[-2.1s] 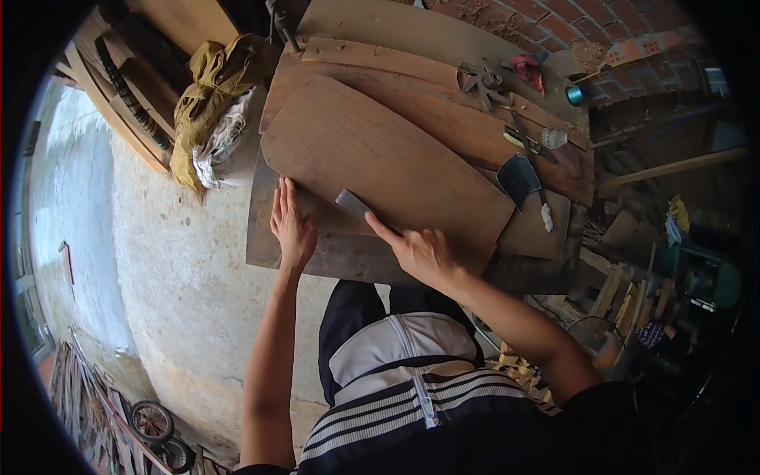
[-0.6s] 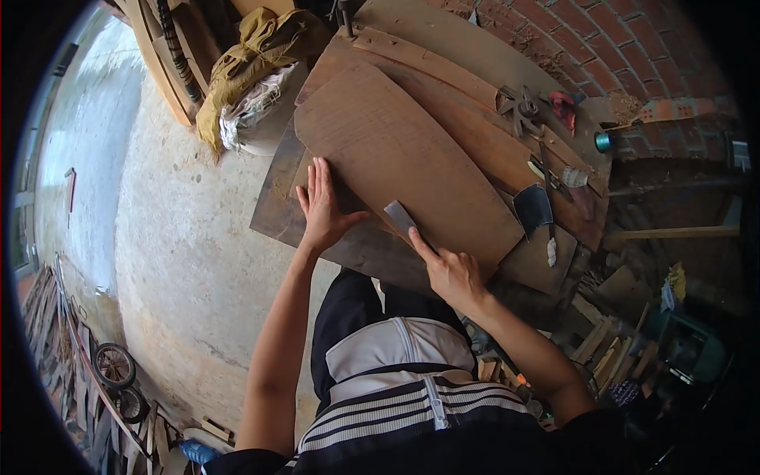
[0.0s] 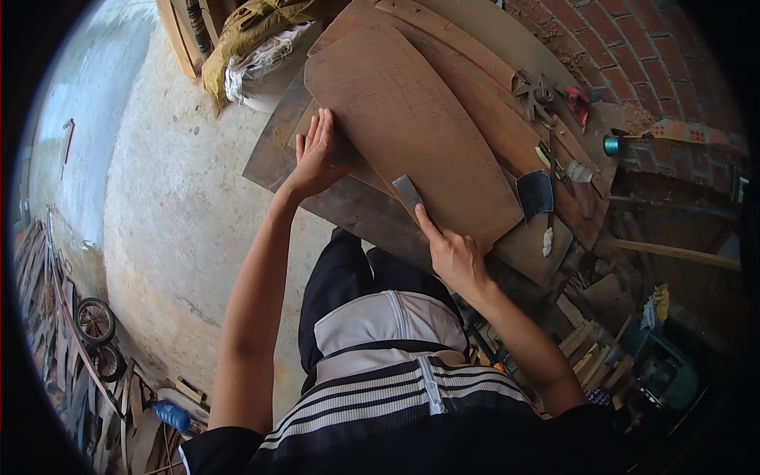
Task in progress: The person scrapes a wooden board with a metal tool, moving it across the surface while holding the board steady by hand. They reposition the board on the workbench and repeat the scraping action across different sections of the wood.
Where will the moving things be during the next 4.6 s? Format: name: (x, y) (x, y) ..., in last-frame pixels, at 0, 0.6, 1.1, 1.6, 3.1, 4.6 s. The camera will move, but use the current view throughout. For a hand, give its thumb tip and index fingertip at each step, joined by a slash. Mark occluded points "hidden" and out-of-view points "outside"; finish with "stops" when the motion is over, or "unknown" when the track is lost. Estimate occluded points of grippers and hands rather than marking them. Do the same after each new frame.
flat metal scraper blade: (410, 196) (407, 189) (431, 189) (405, 138) (506, 237) (467, 223)
curved brown wooden board: (411, 139) (403, 136) (408, 130) (418, 136) (436, 157) (435, 156)
left hand: (350, 170)/(325, 109) (343, 170)/(340, 132) (384, 171)/(347, 128) (383, 182)/(349, 128) (415, 208)/(379, 156) (406, 217)/(379, 158)
right hand: (435, 240)/(421, 205) (436, 234)/(420, 198) (456, 235)/(443, 201) (433, 183)/(420, 147) (515, 272)/(513, 246) (481, 261)/(476, 234)

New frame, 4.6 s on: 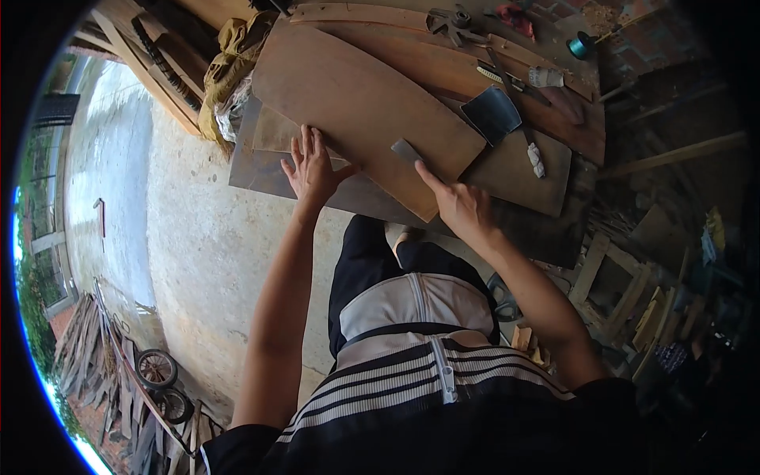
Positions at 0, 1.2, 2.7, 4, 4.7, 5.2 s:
flat metal scraper blade: (408, 154) (388, 188) (303, 124) (310, 126) (255, 96) (248, 89)
curved brown wooden board: (362, 109) (342, 110) (334, 104) (323, 98) (318, 94) (315, 96)
left hand: (358, 173)/(314, 129) (290, 150)/(297, 121) (278, 150)/(287, 119) (290, 153)/(277, 116) (292, 147)/(279, 118) (296, 145)/(289, 123)
right hand: (445, 192)/(421, 161) (428, 223)/(400, 194) (337, 150)/(311, 126) (342, 152)/(317, 127) (278, 113)/(264, 96) (270, 104)/(255, 86)

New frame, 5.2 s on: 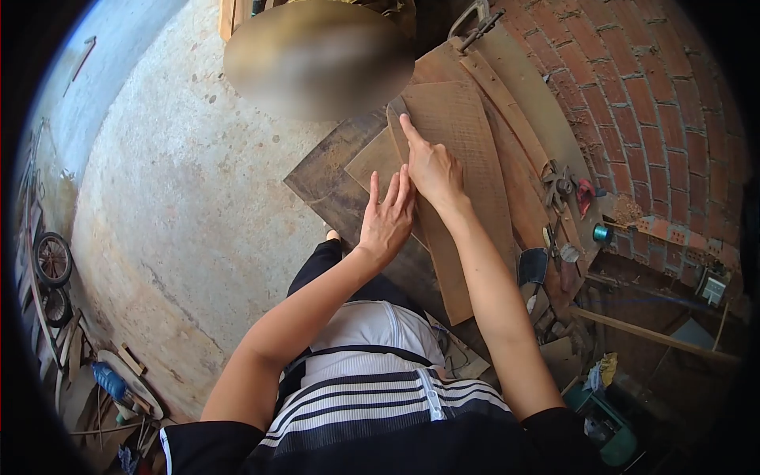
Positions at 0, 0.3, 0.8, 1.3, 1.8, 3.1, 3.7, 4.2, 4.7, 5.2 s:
flat metal scraper blade: (399, 112) (412, 146) (426, 165) (430, 143) (439, 131) (472, 141) (483, 166) (473, 173) (459, 142) (447, 117)
left hand: (403, 212)/(408, 183) (402, 210)/(410, 181) (401, 210)/(410, 176) (400, 208)/(411, 176) (408, 207)/(411, 169) (414, 192)/(406, 131) (416, 203)/(410, 131) (412, 204)/(406, 130) stops
right hand: (412, 154)/(408, 118) (425, 189)/(420, 159) (437, 211)/(435, 174) (440, 183)/(441, 153) (445, 170)/(447, 140) (472, 177)/(476, 153) (482, 203)/(487, 177) (477, 211)/(477, 182) (464, 179)/(464, 150) (449, 151)/(450, 128)

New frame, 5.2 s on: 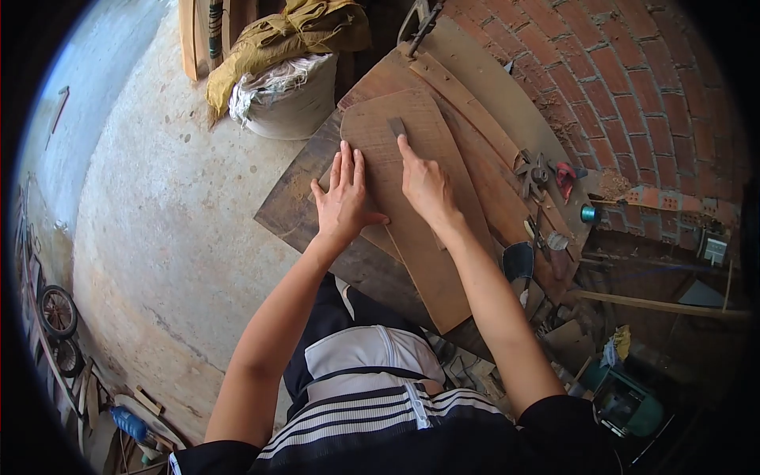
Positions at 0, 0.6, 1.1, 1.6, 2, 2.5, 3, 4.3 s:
flat metal scraper blade: (399, 129) (388, 106) (393, 198) (395, 226) (417, 274) (412, 260) (401, 232) (415, 243)
curved brown wooden board: (417, 195) (416, 196) (419, 198) (424, 199) (426, 202) (427, 202) (426, 204) (427, 208)
left hand: (380, 222)/(357, 151) (384, 225)/(349, 153) (384, 225)/(347, 154) (360, 229)/(347, 151) (365, 210)/(349, 151) (343, 203)/(351, 151) (336, 199)/(349, 151) (382, 225)/(355, 154)
right hand: (406, 164)/(404, 140) (395, 138)/(395, 112) (408, 239)/(401, 206) (410, 267)/(402, 237) (436, 311)/(427, 286) (430, 300)/(423, 272) (421, 271)/(412, 240) (431, 278)/(423, 251)

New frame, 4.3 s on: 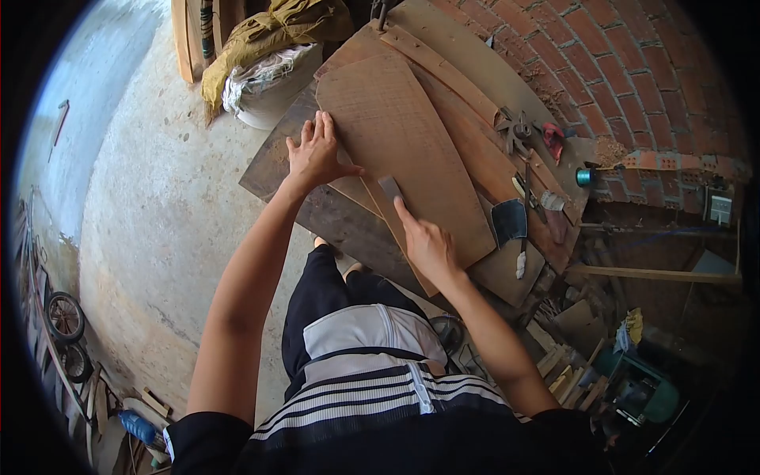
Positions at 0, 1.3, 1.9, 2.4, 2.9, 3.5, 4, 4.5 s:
flat metal scraper blade: (391, 191) (397, 139) (405, 128) (408, 183) (413, 249) (388, 201) (386, 190) (385, 193)
left hand: (358, 178)/(328, 114) (357, 180)/(326, 112) (357, 179)/(327, 112) (358, 178)/(326, 111) (358, 177)/(329, 110) (359, 178)/(327, 112) (318, 145)/(327, 115) (320, 134)/(330, 109)
right hand: (411, 228)/(399, 199) (409, 178)/(404, 151) (415, 158)/(410, 135) (422, 223)/(415, 193) (432, 290)/(422, 258) (401, 246)/(395, 211) (401, 232)/(393, 198) (397, 238)/(390, 203)

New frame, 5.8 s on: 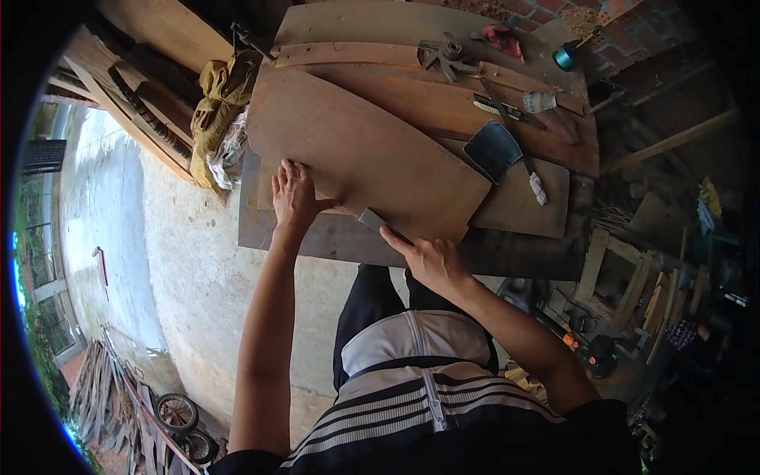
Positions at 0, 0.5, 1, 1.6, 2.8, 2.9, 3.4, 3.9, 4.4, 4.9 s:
flat metal scraper blade: (374, 222) (388, 232) (415, 249) (436, 260) (362, 202) (380, 213) (343, 193) (320, 185) (313, 182) (308, 179)
curved brown wooden board: (362, 154) (361, 156) (359, 153) (358, 158) (351, 160) (349, 156) (352, 161) (347, 161) stops
left hand: (333, 206)/(295, 163) (334, 206)/(296, 162) (336, 205)/(295, 161) (335, 206)/(294, 163) (355, 221)/(305, 179) (357, 216)/(305, 178) (354, 221)/(304, 180) (355, 220)/(294, 182) stops
right hand: (419, 252)/(389, 230) (436, 256)/(402, 239) (457, 273)/(427, 255) (474, 283)/(446, 264) (402, 228)/(373, 203) (422, 240)/(393, 216) (381, 213)/(356, 195) (354, 209)/(332, 189) (345, 205)/(322, 183) (339, 201)/(318, 180)

